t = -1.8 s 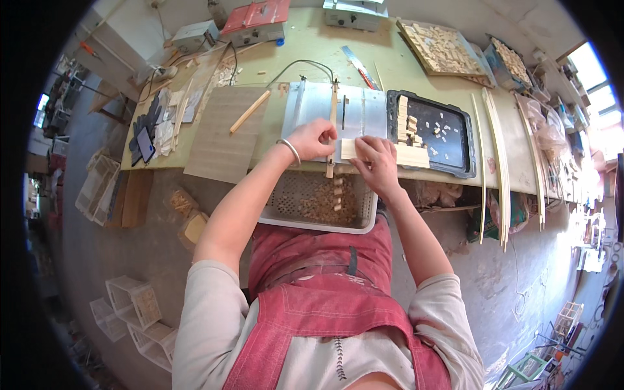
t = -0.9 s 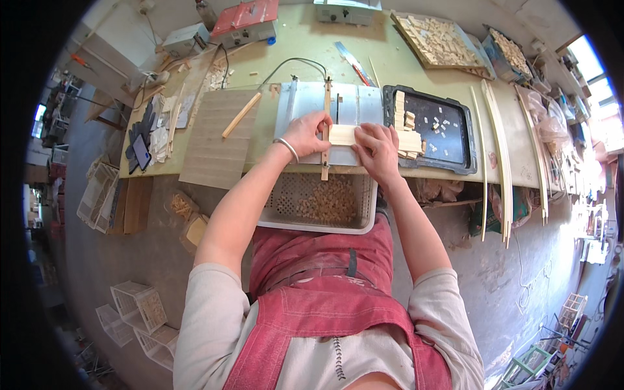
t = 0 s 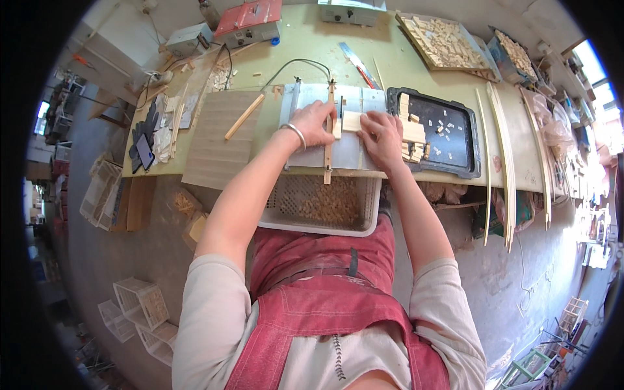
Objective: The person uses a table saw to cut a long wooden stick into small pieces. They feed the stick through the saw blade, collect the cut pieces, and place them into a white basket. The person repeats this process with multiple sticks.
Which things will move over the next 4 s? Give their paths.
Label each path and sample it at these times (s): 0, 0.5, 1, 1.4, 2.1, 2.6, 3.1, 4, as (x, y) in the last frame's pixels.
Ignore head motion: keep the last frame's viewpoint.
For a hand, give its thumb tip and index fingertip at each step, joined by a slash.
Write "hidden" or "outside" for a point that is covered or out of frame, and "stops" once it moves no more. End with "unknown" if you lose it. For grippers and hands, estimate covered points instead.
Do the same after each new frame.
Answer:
bundle of pale wooden sticks: (383, 126) (378, 150) (377, 136) (375, 124) (381, 151) (372, 149) (371, 148) (369, 128)
left hand: (331, 137)/(331, 119) (332, 153)/(329, 136) (334, 143)/(331, 125) (335, 131)/(332, 113) (330, 151)/(332, 145) (334, 154)/(335, 138) (333, 155)/(333, 136) (333, 135)/(331, 117)
right hand: (360, 133)/(362, 120) (354, 160)/(355, 145) (350, 144)/(352, 131) (351, 133)/(352, 119) (352, 160)/(354, 144) (345, 158)/(349, 142) (365, 159)/(368, 144) (363, 138)/(366, 125)

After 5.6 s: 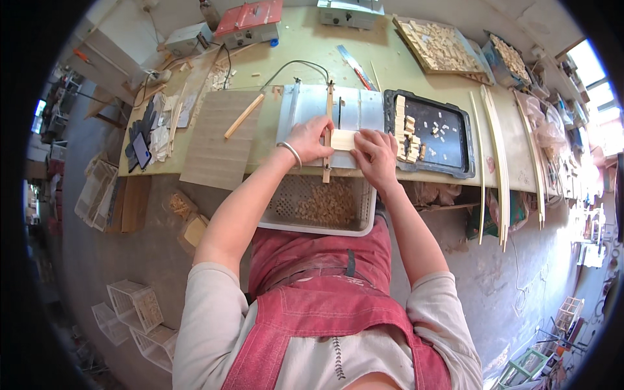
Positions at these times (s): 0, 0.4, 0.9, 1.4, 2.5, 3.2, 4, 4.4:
bundle of pale wooden sticks: (362, 141) (362, 129) (365, 118) (365, 151) (361, 132) (366, 125) (372, 143) (371, 143)
left hand: (332, 151)/(328, 130) (332, 135)/(330, 117) (332, 131)/(329, 113) (330, 155)/(327, 140) (331, 139)/(328, 121) (328, 140)/(327, 120) (326, 149)/(341, 150) (334, 157)/(346, 159)
right hand: (354, 151)/(357, 138) (354, 138)/(357, 125) (354, 127)/(358, 114) (350, 162)/(353, 147) (352, 141)/(351, 125) (351, 134)/(352, 119) (360, 153)/(360, 137) (360, 153)/(360, 137)

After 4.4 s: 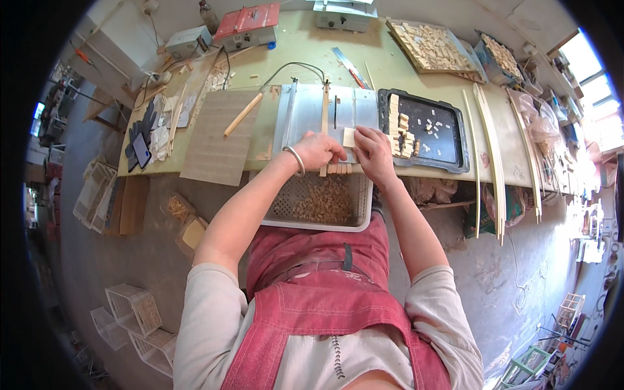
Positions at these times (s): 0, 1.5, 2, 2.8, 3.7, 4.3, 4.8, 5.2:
bundle of pale wooden sticks: (367, 139) (350, 132) (350, 120) (353, 148) (347, 122) (355, 125) (345, 144) (345, 146)
left hand: (330, 154)/(342, 156) (328, 140)/(325, 124) (328, 128)/(326, 112) (328, 150)/(324, 139) (329, 131)/(326, 115) (325, 145)/(325, 126) (332, 154)/(329, 134) (328, 156)/(326, 137)
right hand: (356, 150)/(356, 134) (352, 141)/(353, 128) (352, 129)/(353, 117) (350, 159)/(351, 144) (344, 132)/(346, 120) (347, 134)/(349, 123) (336, 156)/(338, 142) (351, 158)/(351, 144)

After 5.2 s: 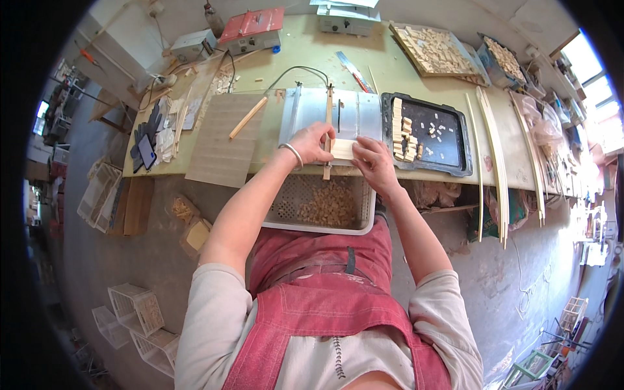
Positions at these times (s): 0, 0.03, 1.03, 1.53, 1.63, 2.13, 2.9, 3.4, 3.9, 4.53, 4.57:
bundle of pale wooden sticks: (349, 149) (349, 149) (348, 135) (348, 122) (348, 119) (353, 149) (344, 147) stops
left hand: (332, 159)/(330, 140) (332, 159)/(330, 140) (331, 143)/(328, 127) (332, 130)/(329, 114) (332, 129)/(328, 113) (334, 161)/(331, 150) (331, 156)/(329, 138) stops
right hand: (355, 161)/(354, 147) (355, 161)/(354, 148) (354, 145)/(353, 133) (354, 132)/(353, 120) (354, 129)/(353, 117) (356, 160)/(354, 147) (347, 158)/(345, 144) (349, 158)/(346, 143) (360, 161)/(366, 151) (354, 159)/(354, 144) (355, 158)/(354, 143)

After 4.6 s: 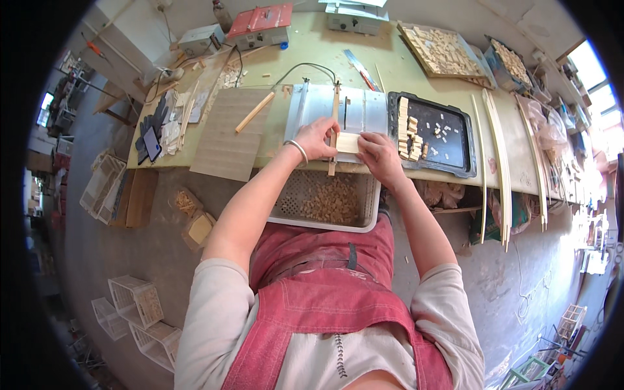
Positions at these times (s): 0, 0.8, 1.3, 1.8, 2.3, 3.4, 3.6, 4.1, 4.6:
bundle of pale wooden sticks: (350, 143) (349, 125) (355, 114) (352, 151) (346, 140) (355, 125) (353, 145) (346, 142) (345, 142)
left hand: (336, 152)/(335, 133) (335, 133)/(335, 116) (336, 129)/(335, 110) (334, 153)/(330, 141) (336, 149)/(334, 131) (334, 144)/(334, 125) (337, 155)/(336, 142) (340, 152)/(339, 133) (337, 151)/(336, 133)
right hand: (359, 155)/(358, 141) (358, 135)/(359, 123) (358, 126)/(359, 115) (357, 162)/(357, 147) (351, 151)/(350, 139) (353, 135)/(355, 124) (354, 155)/(355, 141) (348, 154)/(348, 138) (353, 154)/(351, 141)

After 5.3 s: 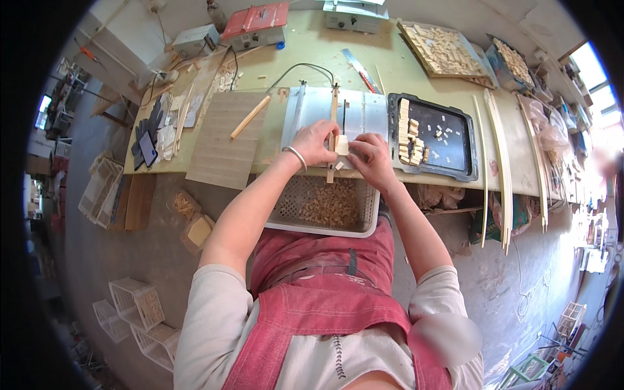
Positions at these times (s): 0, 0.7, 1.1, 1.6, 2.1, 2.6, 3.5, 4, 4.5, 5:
bundle of pale wooden sticks: (342, 145) (342, 132) (343, 128) (343, 124) (343, 119) (341, 149) stops
left hand: (335, 155)/(334, 136) (336, 141)/(334, 123) (336, 137)/(335, 119) (336, 133)/(334, 115) (336, 131)/(334, 113) (334, 160)/(332, 140) stops
right hand: (351, 157)/(350, 146) (350, 143)/(351, 133) (351, 139)/(352, 126) (351, 135)/(350, 123) (351, 132)/(351, 120) (351, 158)/(352, 143) (349, 158)/(353, 140) (351, 156)/(355, 143) stops

